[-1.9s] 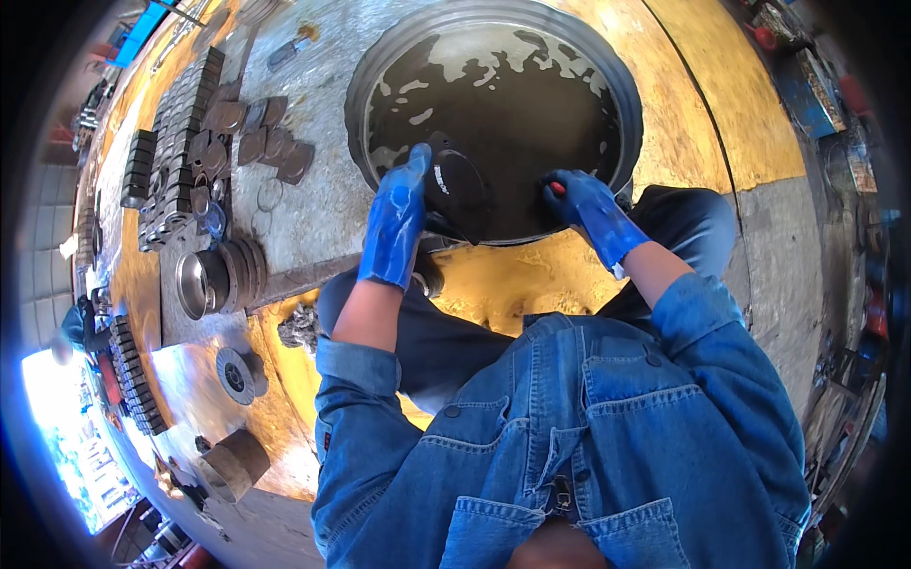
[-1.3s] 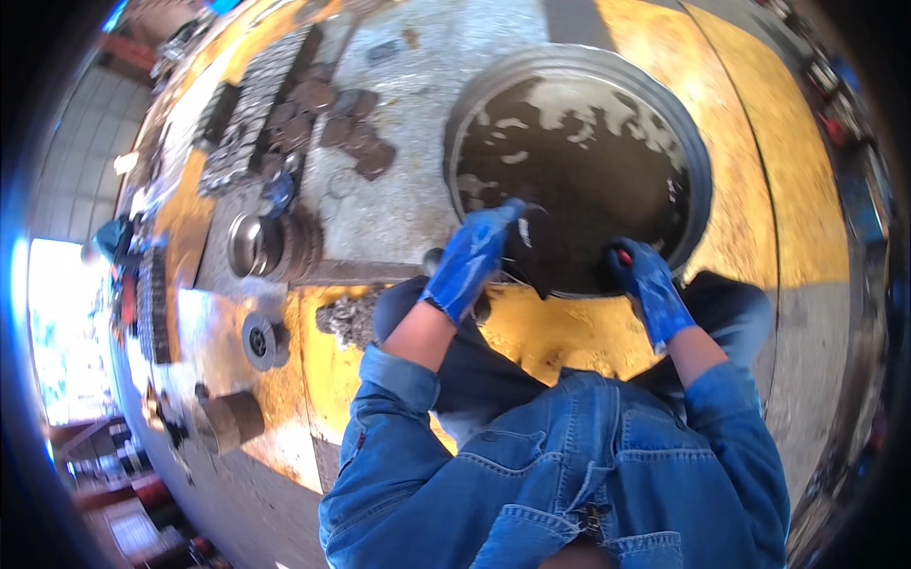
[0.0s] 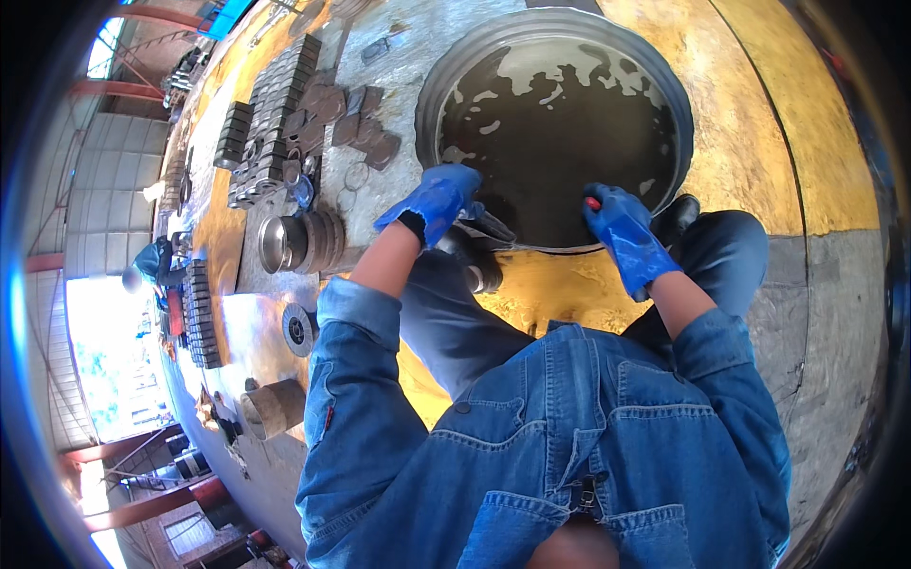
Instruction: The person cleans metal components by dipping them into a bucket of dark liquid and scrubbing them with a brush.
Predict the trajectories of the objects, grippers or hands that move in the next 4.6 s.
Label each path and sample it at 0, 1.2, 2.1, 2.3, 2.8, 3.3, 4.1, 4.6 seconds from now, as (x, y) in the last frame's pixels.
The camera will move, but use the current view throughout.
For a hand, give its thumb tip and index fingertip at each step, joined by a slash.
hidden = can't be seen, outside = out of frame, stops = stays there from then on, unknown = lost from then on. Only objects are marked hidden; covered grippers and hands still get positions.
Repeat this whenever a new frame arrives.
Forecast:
dark metal flanged cap: (485, 222) (524, 215) (510, 222) (496, 177) (500, 176) (501, 181) (498, 192) (487, 194)
brush with red-tipped black handle: (591, 205) (615, 212) (609, 151) (575, 151) (536, 144) (538, 147) (545, 157) (514, 190)
left hand: (474, 203)/(472, 189) (513, 199)/(514, 191) (506, 212)/(502, 208) (504, 196)/(499, 188) (498, 207)/(500, 188) (475, 156)/(484, 166) (463, 161)/(481, 172) (467, 153)/(480, 158)
right hand: (589, 202)/(589, 190) (605, 215)/(607, 205) (571, 160)/(563, 160) (558, 144)/(554, 139) (512, 149)/(509, 148) (522, 137)/(515, 138) (528, 154)/(522, 160) (497, 195)/(494, 194)

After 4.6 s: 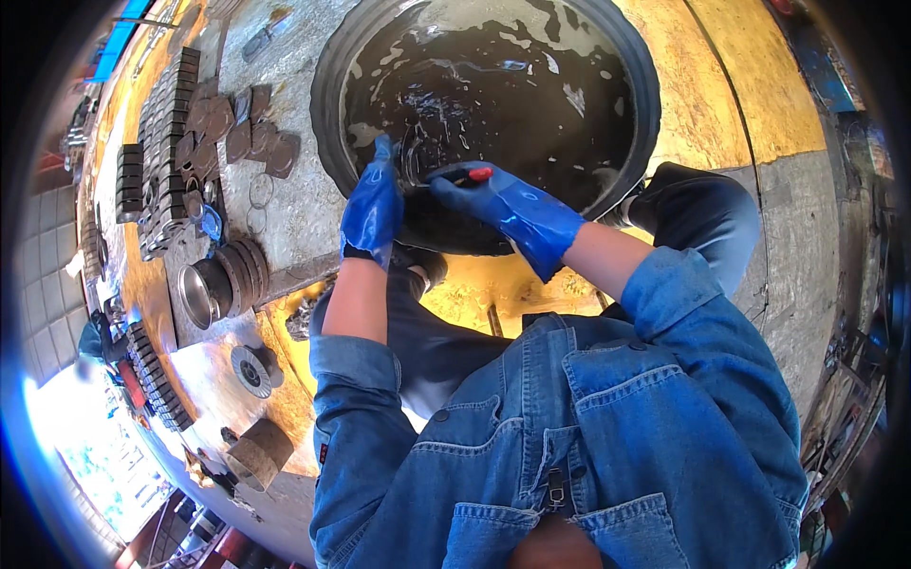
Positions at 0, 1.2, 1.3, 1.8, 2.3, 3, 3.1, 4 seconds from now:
dark metal flanged cap: (419, 185) (455, 147) (454, 154) (438, 150) (411, 142) stops
brush with red-tipped black handle: (453, 176) (501, 118) (497, 121) (508, 90) (502, 115) (473, 132) (486, 133) (457, 136)
left hand: (387, 142)/(401, 142) (428, 118)/(419, 138) (439, 126)/(419, 144) (409, 117)/(414, 128) (370, 111)/(390, 130) (388, 127)/(393, 130) (391, 126)/(393, 126) (373, 166)/(367, 125)
right hand: (435, 188)/(428, 185) (476, 127)/(475, 128) (475, 138)/(480, 141) (497, 102)/(485, 105) (488, 124)/(480, 117) (450, 140)/(451, 148) (460, 135)/(461, 142) (445, 152)/(428, 142)

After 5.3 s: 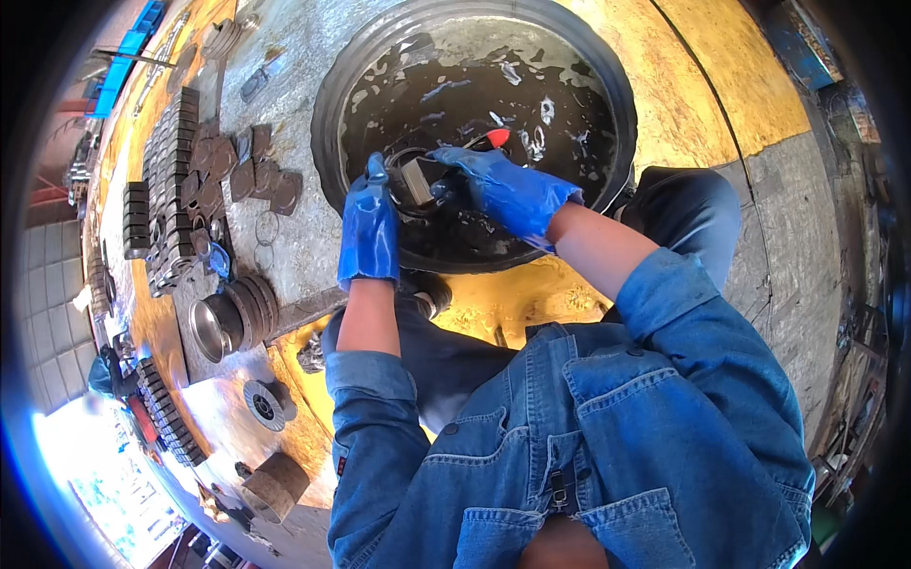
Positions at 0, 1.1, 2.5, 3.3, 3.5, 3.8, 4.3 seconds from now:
dark metal flanged cap: (408, 185) (409, 188) (414, 181) (433, 180) (427, 176) (423, 176) (418, 185)
brush with red-tipped black handle: (453, 159) (433, 160) (438, 189) (473, 156) (469, 158) (450, 185) (493, 149)
left hand: (380, 152)/(390, 171) (382, 176)/(382, 156) (382, 182)/(379, 171) (392, 152)/(393, 170) (395, 147)/(397, 171) (395, 146)/(395, 174) (384, 149)/(391, 173)
right hand: (440, 158)/(421, 154) (412, 155)/(404, 163) (429, 189)/(410, 171) (440, 171)/(431, 163) (451, 170)/(444, 158) (438, 200)/(437, 192) (473, 156)/(478, 155)

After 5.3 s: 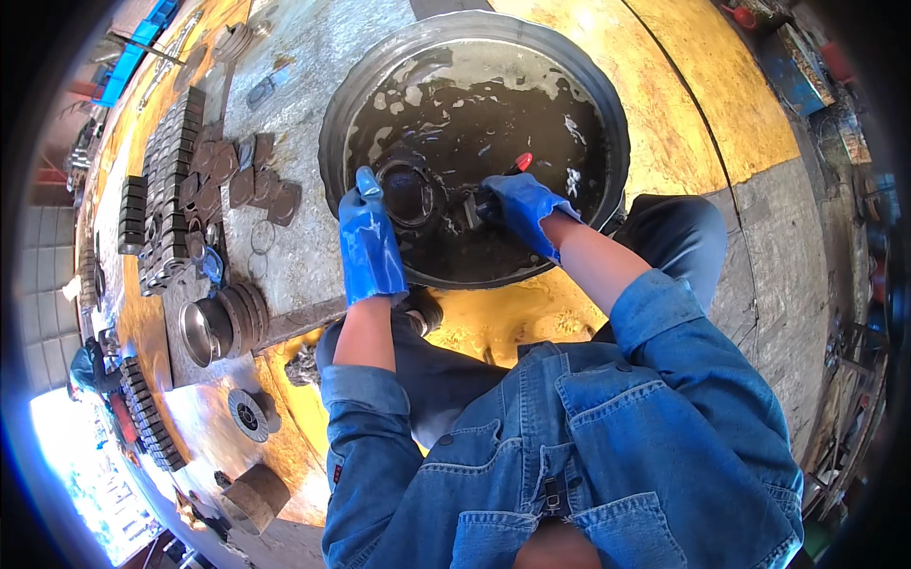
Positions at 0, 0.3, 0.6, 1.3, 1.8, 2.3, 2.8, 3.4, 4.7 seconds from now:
dark metal flanged cap: (408, 192) (406, 202) (409, 198) (400, 190) (411, 202) (446, 178) (489, 199) (459, 246) (410, 210)
brush with red-tipped black handle: (492, 191) (437, 139) (483, 179) (454, 196) (454, 138) (495, 157) (514, 177) (470, 209) (451, 170)
left hand: (366, 165)/(387, 196) (368, 171)/(385, 204) (369, 173)/(389, 201) (362, 171)/(388, 186) (366, 171)/(389, 194) (426, 167)/(432, 176) (487, 189)/(472, 186) (446, 201)/(447, 203) (418, 224)/(417, 212)
right hand: (485, 194)/(480, 196) (436, 148)/(419, 135) (477, 194)/(474, 185) (434, 193)/(432, 201) (453, 136)/(445, 152) (475, 163)/(471, 160) (508, 188)/(489, 176) (469, 210)/(479, 202) (429, 174)/(423, 177)

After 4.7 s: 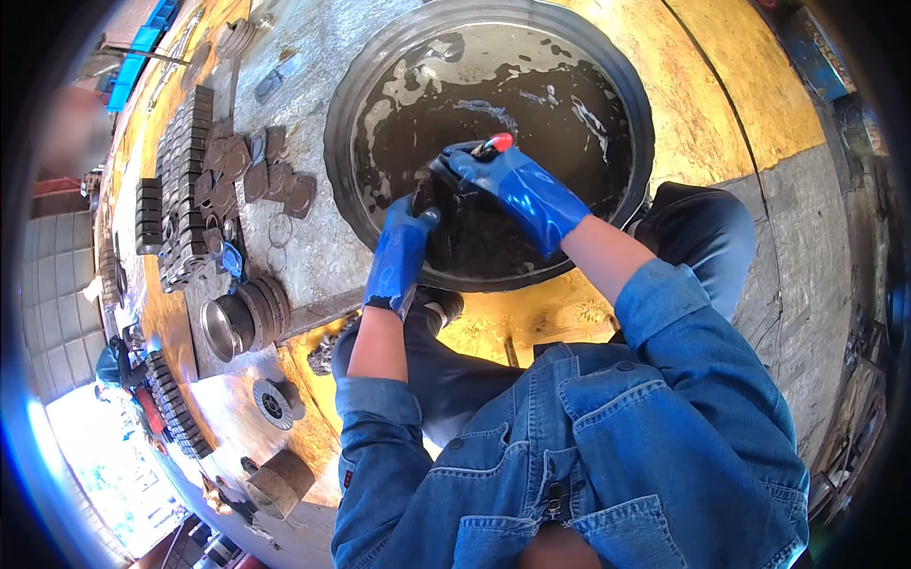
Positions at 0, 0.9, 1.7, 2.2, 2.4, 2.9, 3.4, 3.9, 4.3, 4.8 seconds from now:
dark metal flanged cap: (430, 196) (436, 211) (439, 189) (413, 189) (424, 187) (433, 193) (438, 193) (430, 201) (436, 189) (411, 188)
brush with red-tipped black handle: (471, 156) (485, 195) (501, 188) (484, 171) (519, 157) (483, 157) (482, 134) (442, 138) (505, 139) (500, 147)
left hand: (438, 211)/(438, 198) (408, 199)/(410, 186) (407, 197)/(400, 182) (374, 185)/(382, 178) (380, 179)/(387, 176) (384, 179)/(399, 183) (381, 161)/(413, 174) (382, 166)/(408, 185) (387, 156)/(411, 174) (359, 157)/(393, 169)
right hand: (448, 161)/(442, 163) (455, 207)/(455, 216) (478, 200)/(484, 206) (462, 182)/(459, 180) (500, 163)/(506, 163) (458, 167)/(457, 158) (459, 140)/(459, 140) (424, 142)/(428, 146) (491, 131)/(486, 143) (483, 147)/(476, 164)

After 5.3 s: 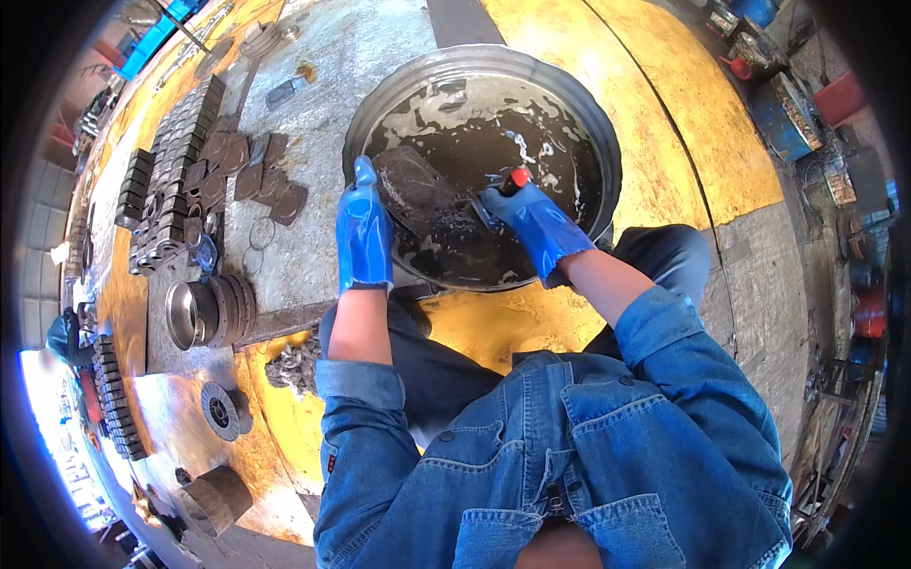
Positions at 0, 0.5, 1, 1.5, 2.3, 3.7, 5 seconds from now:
dark metal flanged cap: (411, 189) (431, 222) (441, 241) (448, 239) (445, 241) (442, 238) (476, 240)
brush with red-tipped black handle: (501, 191) (554, 226) (552, 230) (552, 229) (546, 228) (539, 230) (571, 215)
left hand: (368, 155)/(390, 174) (393, 176)/(406, 200) (410, 203)/(418, 224) (424, 197)/(424, 219) (416, 197)/(423, 219) (409, 200)/(418, 214) (452, 188)/(456, 214)
right hand: (484, 192)/(488, 200) (542, 226)/(542, 213) (543, 228)/(542, 218) (544, 229)/(543, 216) (540, 234)/(539, 222) (539, 234)/(540, 224) (556, 219)/(558, 213)

